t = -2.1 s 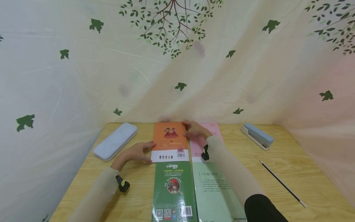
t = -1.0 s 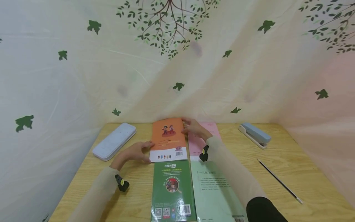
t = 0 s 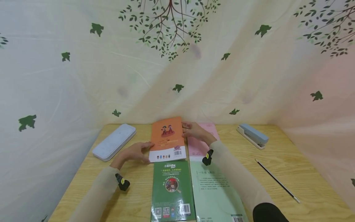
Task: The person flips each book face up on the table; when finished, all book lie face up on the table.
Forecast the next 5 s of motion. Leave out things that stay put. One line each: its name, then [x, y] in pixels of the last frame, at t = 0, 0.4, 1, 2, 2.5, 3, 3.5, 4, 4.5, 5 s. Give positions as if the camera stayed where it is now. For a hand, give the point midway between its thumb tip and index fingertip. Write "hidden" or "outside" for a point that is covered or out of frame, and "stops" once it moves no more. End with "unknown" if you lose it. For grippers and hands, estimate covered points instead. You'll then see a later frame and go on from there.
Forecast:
orange book: [168, 139] [167, 139] [167, 137] [169, 134] [167, 133] [165, 132] [163, 132] [162, 131] [160, 131] [158, 131]
left hand: [153, 152] [153, 152] [153, 152] [159, 150] [162, 145] [165, 137] [163, 130] [162, 128] stops
right hand: [181, 128] [182, 126] [180, 124] [180, 119] [174, 117] [171, 117] [167, 117] [165, 117] [164, 117] [161, 118]

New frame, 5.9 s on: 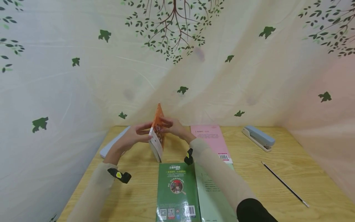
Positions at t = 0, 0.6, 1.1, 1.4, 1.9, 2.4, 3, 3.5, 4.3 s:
orange book: [158, 133] [155, 134] [154, 134] [152, 135] [151, 135] [150, 137] [151, 138] [155, 139] [159, 140]
left hand: [154, 130] [150, 131] [146, 131] [143, 133] [139, 135] [136, 139] [136, 143] [139, 145] [143, 147]
right hand: [160, 124] [159, 126] [160, 129] [161, 131] [161, 133] [161, 134] [162, 135] [165, 136] [170, 136]

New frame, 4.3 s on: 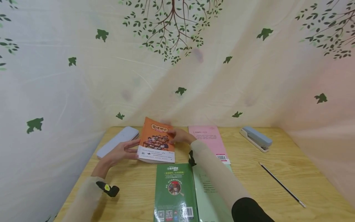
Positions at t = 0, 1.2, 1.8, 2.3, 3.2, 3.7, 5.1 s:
orange book: [157, 141] [163, 142] [166, 142] [167, 143] [166, 143] [166, 143] [169, 144]
left hand: [140, 147] [146, 149] [149, 150] [151, 150] [151, 153] [150, 153] [153, 154]
right hand: [168, 137] [173, 137] [176, 137] [177, 137] stops

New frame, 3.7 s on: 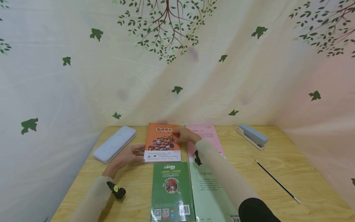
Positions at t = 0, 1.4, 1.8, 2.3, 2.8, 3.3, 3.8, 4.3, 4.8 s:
left hand: [147, 152] [150, 153] [150, 154] [150, 154] [154, 146] [173, 145] [189, 150] [192, 153] [191, 153]
right hand: [173, 137] [176, 137] [176, 137] [176, 137] [179, 134] [190, 129] [204, 127] [208, 131] [208, 132]

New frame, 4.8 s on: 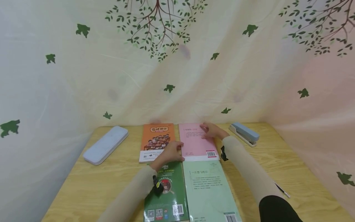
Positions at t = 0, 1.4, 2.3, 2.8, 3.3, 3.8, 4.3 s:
right hand: [201, 131] [203, 129] [203, 129] [204, 129] [204, 128] [205, 125] [207, 126]

